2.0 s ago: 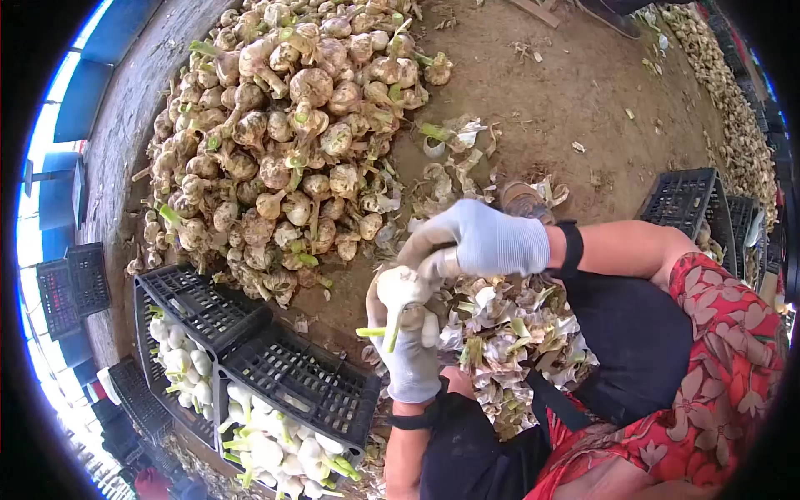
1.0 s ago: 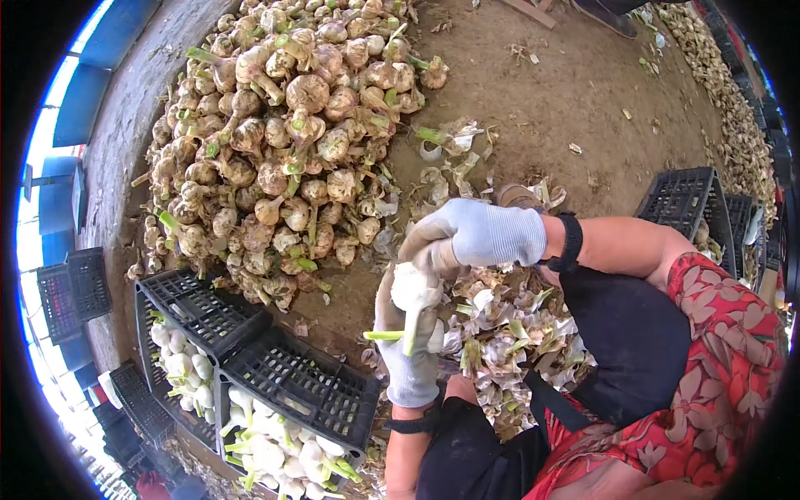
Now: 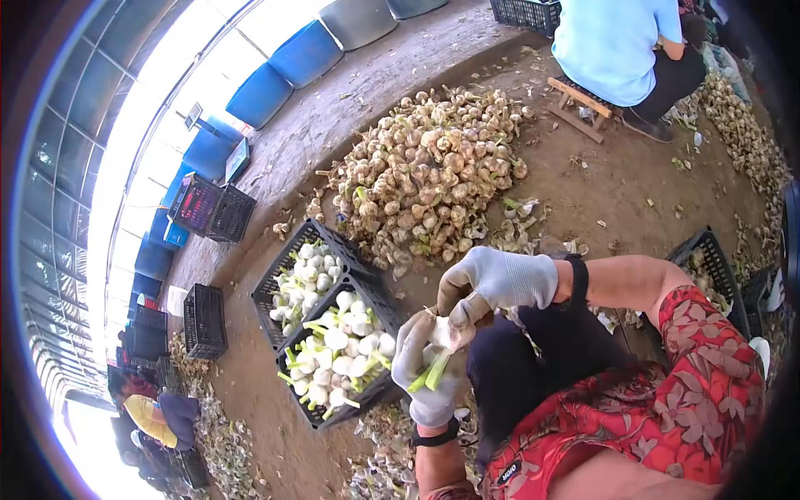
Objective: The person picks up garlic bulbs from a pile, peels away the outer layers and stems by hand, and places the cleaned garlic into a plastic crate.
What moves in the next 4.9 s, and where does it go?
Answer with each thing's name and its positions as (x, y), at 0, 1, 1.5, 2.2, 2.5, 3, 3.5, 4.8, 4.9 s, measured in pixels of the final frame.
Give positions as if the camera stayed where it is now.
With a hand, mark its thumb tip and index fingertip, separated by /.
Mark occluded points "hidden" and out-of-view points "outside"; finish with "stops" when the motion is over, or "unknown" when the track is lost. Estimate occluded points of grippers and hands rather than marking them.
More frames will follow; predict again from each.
large garlic bulb with green stem: (448, 332) (485, 350) (495, 338) (506, 362) (510, 371) (513, 377) (494, 370) (501, 372) (491, 372)
peeled white garlic bulb: hidden (495, 380) (507, 374) (518, 386) (512, 388) (502, 391) (492, 394) (510, 399) (505, 398)
left hand: (463, 336)/(428, 318) (454, 357)/(489, 348) (494, 353)/(486, 336) (514, 373)/(495, 346) (520, 386)/(497, 355) (522, 384)/(497, 358) (507, 378)/(471, 363) (498, 393)/(489, 362) (492, 391)/(485, 360)
right hand: (451, 323)/(446, 319) (525, 338)/(509, 335) (500, 344)/(500, 338) (509, 347)/(519, 366) (515, 361)/(523, 373) (514, 358)/(523, 374) (513, 367)/(505, 346) (512, 364)/(489, 354) (521, 352)/(495, 350)

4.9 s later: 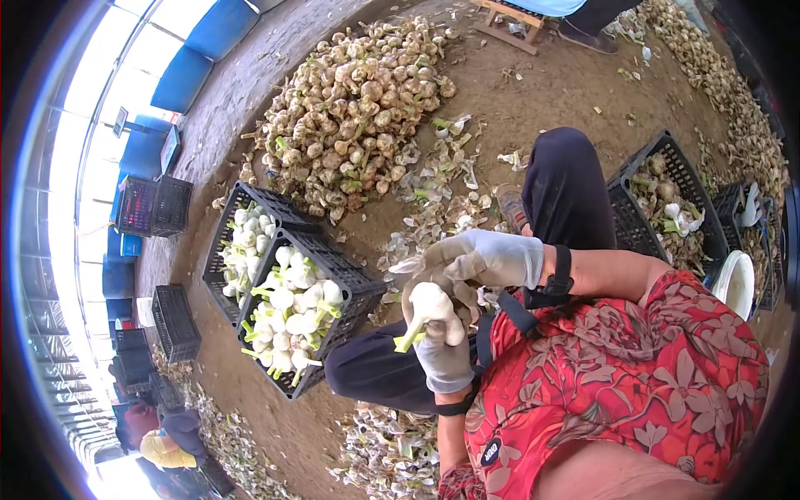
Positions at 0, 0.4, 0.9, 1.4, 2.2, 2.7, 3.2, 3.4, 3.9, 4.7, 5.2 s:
large garlic bulb with green stem: (430, 302) (424, 299) (402, 313) (363, 303) (245, 239) hidden hidden hidden hidden hidden hidden
peeled white garlic bulb: (452, 331) (450, 325) (434, 334) (398, 317) hidden hidden hidden hidden hidden hidden hidden
left hand: (432, 324)/(423, 290) (420, 316)/(416, 287) (452, 300)/(419, 289) (412, 284)/(376, 277) (230, 247)/(246, 229) (166, 381)/(144, 338) (401, 310)/(391, 294) (428, 297)/(420, 284) (420, 281)/(414, 268) (463, 336)/(466, 330) (469, 320)/(470, 320)
right hand: (450, 273)/(423, 275) (445, 290)/(437, 277) (423, 310)/(393, 291) (374, 290)/(369, 274) (348, 168)/(344, 164) (372, 51)/(356, 45) (510, 102)/(492, 83) (559, 183)/(545, 164) (564, 237)/(552, 219) (580, 340)/(572, 326) (573, 352)/(568, 340)

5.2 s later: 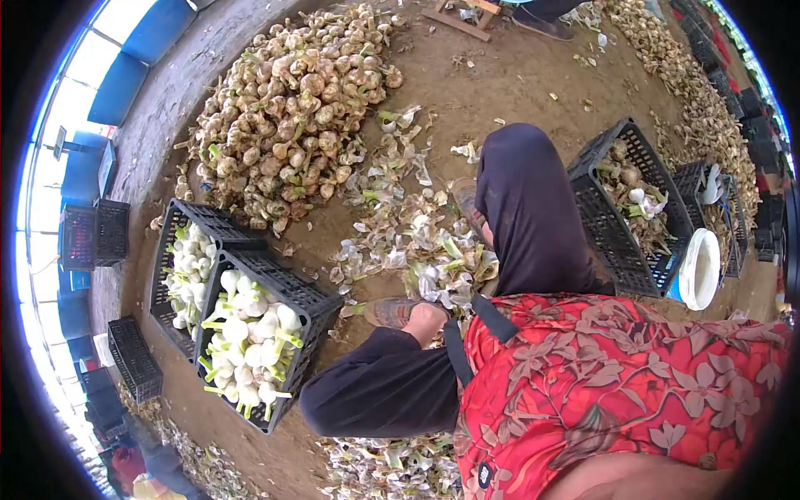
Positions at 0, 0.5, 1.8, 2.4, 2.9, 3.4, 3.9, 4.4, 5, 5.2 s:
small garlic bulb with green stem: (392, 77) (392, 77) (392, 77) (387, 75) (335, 159) (322, 159) (330, 156) (336, 155) (340, 157) (342, 159)
left hand: (436, 323)/(437, 324) (434, 326)/(436, 327) (122, 283)/(129, 289) (335, 164)/(335, 162) (354, 169)/(328, 160) (344, 165)/(320, 162) (350, 167)/(322, 159) (319, 158)/(344, 148) (341, 157)/(333, 155) (319, 161)/(347, 153)
right hand: (559, 351)/(551, 339) (558, 353)/(551, 342) outside (391, 79)/(390, 78) (330, 144)/(339, 156) (331, 152)/(326, 158) (333, 148)/(335, 154) (350, 152)/(347, 150) (354, 154)/(352, 156) (354, 156)/(349, 158)

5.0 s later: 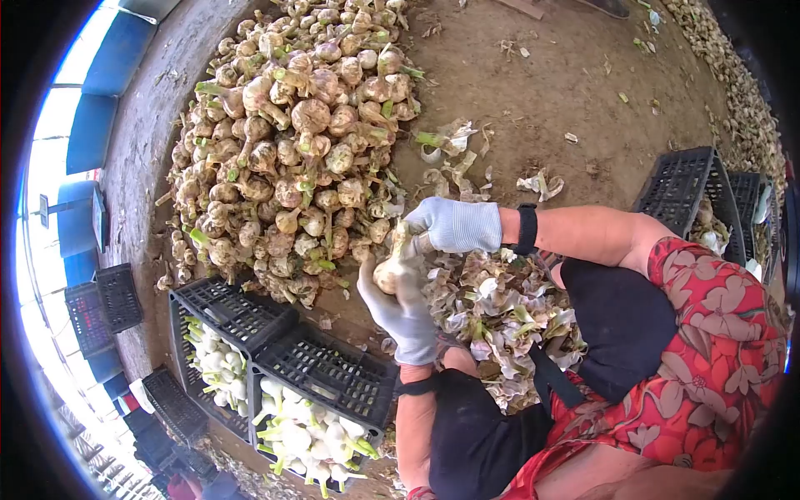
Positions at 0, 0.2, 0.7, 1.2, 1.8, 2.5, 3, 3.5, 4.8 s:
small garlic bulb with green stem: (391, 274) (396, 274) (388, 276) (390, 271) (403, 266) (405, 262) (403, 279) (388, 298) (426, 290)
left hand: (393, 271)/(376, 256) (357, 270)/(398, 253) (367, 304)/(381, 269) (371, 294)/(370, 266) (385, 281)/(384, 262) (387, 291)/(389, 259) (372, 283)/(385, 269) (361, 290)/(362, 285) (422, 272)/(403, 256)
right hand: (408, 254)/(404, 250) (409, 255)/(399, 254) (411, 220)/(407, 217) (404, 270)/(394, 259) (413, 253)/(409, 244) (411, 249)/(406, 242) (419, 313)/(411, 309) (421, 271)/(416, 254) (403, 261)/(409, 260)

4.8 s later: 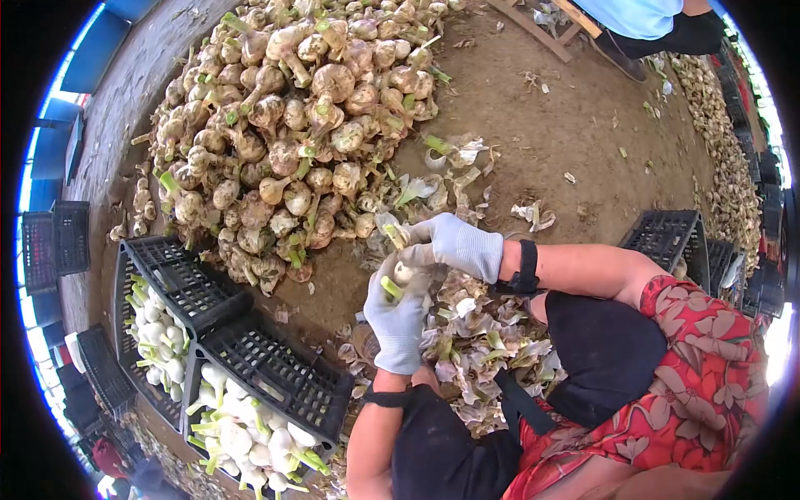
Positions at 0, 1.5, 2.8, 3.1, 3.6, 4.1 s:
small garlic bulb with green stem: (409, 297) (406, 333) (407, 309) (414, 316) (430, 345) (429, 344)
garlic bulb with pale split stem: (408, 266) (404, 293) (382, 275) (398, 275) (438, 285) (415, 274)
left hand: (418, 275)/(397, 255) (392, 315)/(395, 272) (369, 277)/(385, 264) (377, 280)/(408, 271) (426, 329)/(445, 297) (422, 322)/(436, 293)
right hand: (403, 259)/(405, 260) (416, 239)/(411, 231) (404, 262)/(399, 246) (405, 239)/(402, 226) (423, 200)/(409, 185) (414, 276)/(402, 266)

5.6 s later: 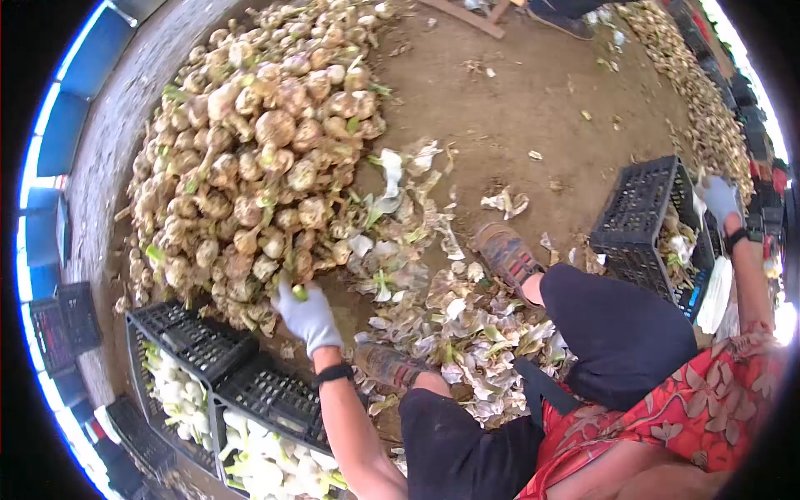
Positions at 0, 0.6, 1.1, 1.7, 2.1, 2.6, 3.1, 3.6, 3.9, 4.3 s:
small garlic bulb with green stem: (304, 304) (369, 324) (386, 316) (403, 323) (395, 329) (395, 340) (394, 319) (387, 321) (386, 321) (386, 344)
garlic bulb with thick green stem: hidden (372, 293) (373, 285) (379, 294) (382, 297) (387, 302) (360, 291) (349, 290) (356, 293) (373, 307)
left hand: (306, 284)/(283, 274) (376, 303)/(346, 293) (388, 295)/(357, 276) (390, 295)/(363, 277) (361, 302)/(374, 287) (353, 315)/(368, 282) (353, 303)/(344, 284) (353, 297)/(333, 284) (355, 303)/(351, 288) (338, 313)/(362, 290)
right hand: (698, 179)/(705, 172) (405, 223)/(391, 191) (374, 268)/(384, 266) (382, 278)/(379, 280) (392, 279)/(382, 270) (408, 241)/(393, 234) (373, 282)/(372, 273) (379, 296)/(376, 282) (387, 287)/(381, 282) (392, 289)/(379, 287)

